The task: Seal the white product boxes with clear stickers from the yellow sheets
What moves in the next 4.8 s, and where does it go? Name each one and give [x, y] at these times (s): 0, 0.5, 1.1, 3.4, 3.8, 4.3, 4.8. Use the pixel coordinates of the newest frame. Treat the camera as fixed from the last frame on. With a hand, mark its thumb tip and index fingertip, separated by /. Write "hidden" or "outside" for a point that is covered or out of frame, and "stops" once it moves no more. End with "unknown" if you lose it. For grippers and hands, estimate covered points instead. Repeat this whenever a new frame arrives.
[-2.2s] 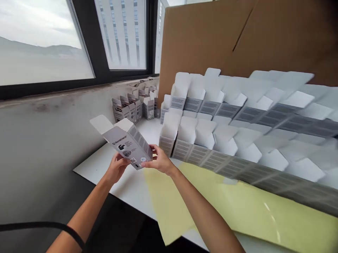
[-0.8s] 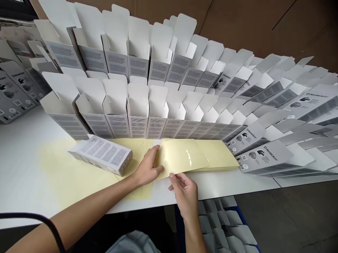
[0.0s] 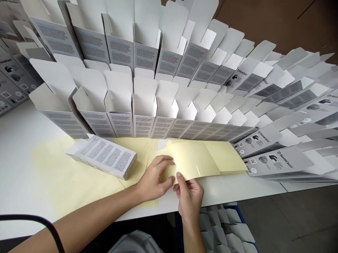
yellow sticker sheet: [189, 160] [196, 167] [193, 165] [189, 164] stops
clear sticker: hidden hidden hidden [170, 161] [148, 180] [142, 160] [132, 160]
left hand: [171, 177]/[176, 166] [173, 177]/[176, 179] [171, 172]/[173, 178] [170, 162]/[173, 165] [139, 192]/[144, 187] [129, 166]/[127, 150] [129, 165]/[127, 150]
right hand: [177, 172]/[177, 182] [177, 177]/[172, 182] [173, 176]/[174, 191] [184, 185]/[180, 192] [149, 178]/[155, 184] [142, 157]/[143, 161] [132, 160]/[135, 166]

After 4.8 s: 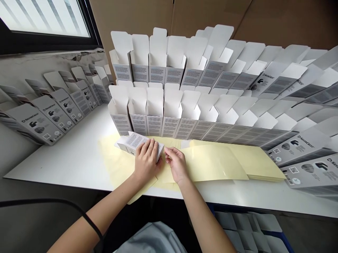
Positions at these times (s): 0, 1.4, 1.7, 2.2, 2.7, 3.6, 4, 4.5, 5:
white product box: [36, 124] [36, 124] [36, 124] [36, 124] [36, 124] [28, 138] [88, 137] stops
left hand: [161, 154]/[160, 142] [161, 153]/[159, 143] [160, 154]/[158, 143] [160, 156]/[159, 143] [137, 154]/[137, 145] [46, 143]/[21, 141] [92, 144]/[80, 135] [139, 162]/[134, 148] [146, 152]/[152, 145]
right hand: [165, 148]/[166, 154] [160, 145]/[161, 147] [158, 153]/[162, 147] [158, 148]/[161, 147] [156, 146]/[160, 144] [148, 150]/[155, 138] [149, 157]/[154, 139] [150, 166]/[169, 146] [156, 172]/[164, 155]

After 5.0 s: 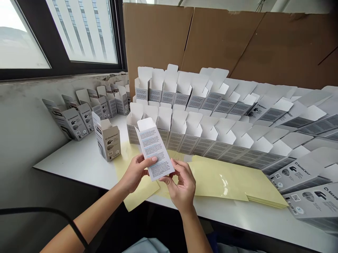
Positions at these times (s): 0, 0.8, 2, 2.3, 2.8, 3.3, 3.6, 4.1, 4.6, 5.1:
white product box: [155, 152] [154, 146] [151, 67] [144, 65] [127, 79] [136, 86] stops
left hand: [156, 157]/[160, 153] [157, 153]/[157, 148] [154, 86]/[149, 68] [149, 81]/[144, 65] [130, 93]/[131, 86] [133, 100]/[137, 93] [134, 99]/[138, 93] [135, 99]/[138, 92] [120, 108]/[126, 105] [44, 136]/[24, 135]
right hand: [162, 175]/[170, 160] [165, 164]/[167, 157] [159, 88]/[163, 77] [161, 96]/[158, 94] [142, 107]/[139, 109] [145, 101]/[141, 101] [147, 88]/[144, 83] [139, 89]/[137, 85] [141, 86]/[140, 84] [137, 87]/[139, 87]

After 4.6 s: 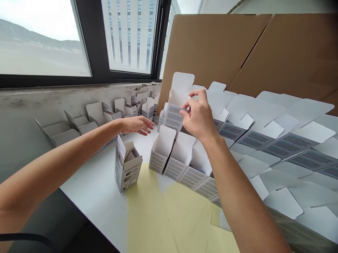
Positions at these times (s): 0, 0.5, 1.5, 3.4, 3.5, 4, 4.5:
white product box: [62, 137] [62, 137] [79, 156] [106, 160] stops
left hand: [150, 132]/[156, 126] [62, 153]/[43, 149] [94, 167]/[77, 161] unknown
right hand: [182, 110]/[182, 108] [177, 111]/[180, 111] [182, 112]/[184, 112] [181, 110]/[179, 105] [179, 115]/[177, 111] [181, 119]/[179, 115] [155, 149]/[150, 141]

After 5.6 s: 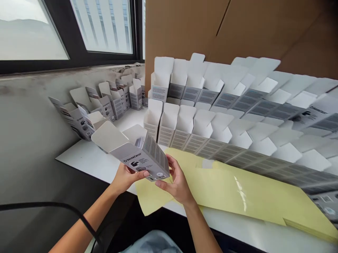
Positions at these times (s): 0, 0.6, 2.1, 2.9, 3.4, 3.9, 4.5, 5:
white product box: [143, 157] [180, 168] [188, 167] stops
yellow sticker sheet: [235, 191] [235, 191] [241, 196] [266, 200] [262, 200] [259, 202] [240, 199] [240, 199]
clear sticker: hidden hidden hidden hidden hidden [226, 188] [224, 173] [217, 196]
left hand: [148, 171]/[145, 161] [173, 187]/[169, 181] [224, 193]/[228, 194] [222, 190]/[222, 201] [225, 194]/[221, 200] [215, 186]/[218, 192] [223, 173]/[222, 180] [209, 203]/[220, 204]
right hand: [156, 180]/[166, 155] [187, 187]/[199, 170] [232, 199]/[243, 191] [233, 202]/[243, 190] [232, 200]/[236, 188] [229, 201]/[231, 189] [250, 219]/[250, 244] [222, 194]/[223, 203]

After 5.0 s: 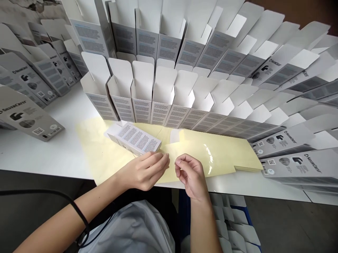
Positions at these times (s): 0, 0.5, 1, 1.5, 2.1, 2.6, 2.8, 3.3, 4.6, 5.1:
white product box: [135, 139] [134, 140] [133, 138] [131, 136] [130, 136] [128, 136] [127, 136] [130, 135] [129, 136] [135, 143]
clear sticker: [173, 162] [167, 149] [159, 146] [157, 147] [156, 147] [156, 144] [155, 146] [157, 146] [156, 145] hidden
left hand: [163, 171]/[173, 169] [155, 153]/[155, 138] [156, 151]/[154, 140] [155, 150]/[154, 139] [154, 150]/[153, 139] [154, 150]/[153, 138] [153, 151]/[153, 137] [156, 150]/[155, 136] [155, 151]/[154, 137] [130, 147]/[114, 136]
right hand: [177, 159]/[179, 167] [168, 148]/[168, 154] [160, 146]/[162, 152] [157, 146]/[160, 153] [154, 146]/[161, 139] [155, 141]/[157, 142] [150, 150]/[156, 140] [154, 144]/[159, 143] [153, 141]/[156, 141] [157, 148]/[154, 147]

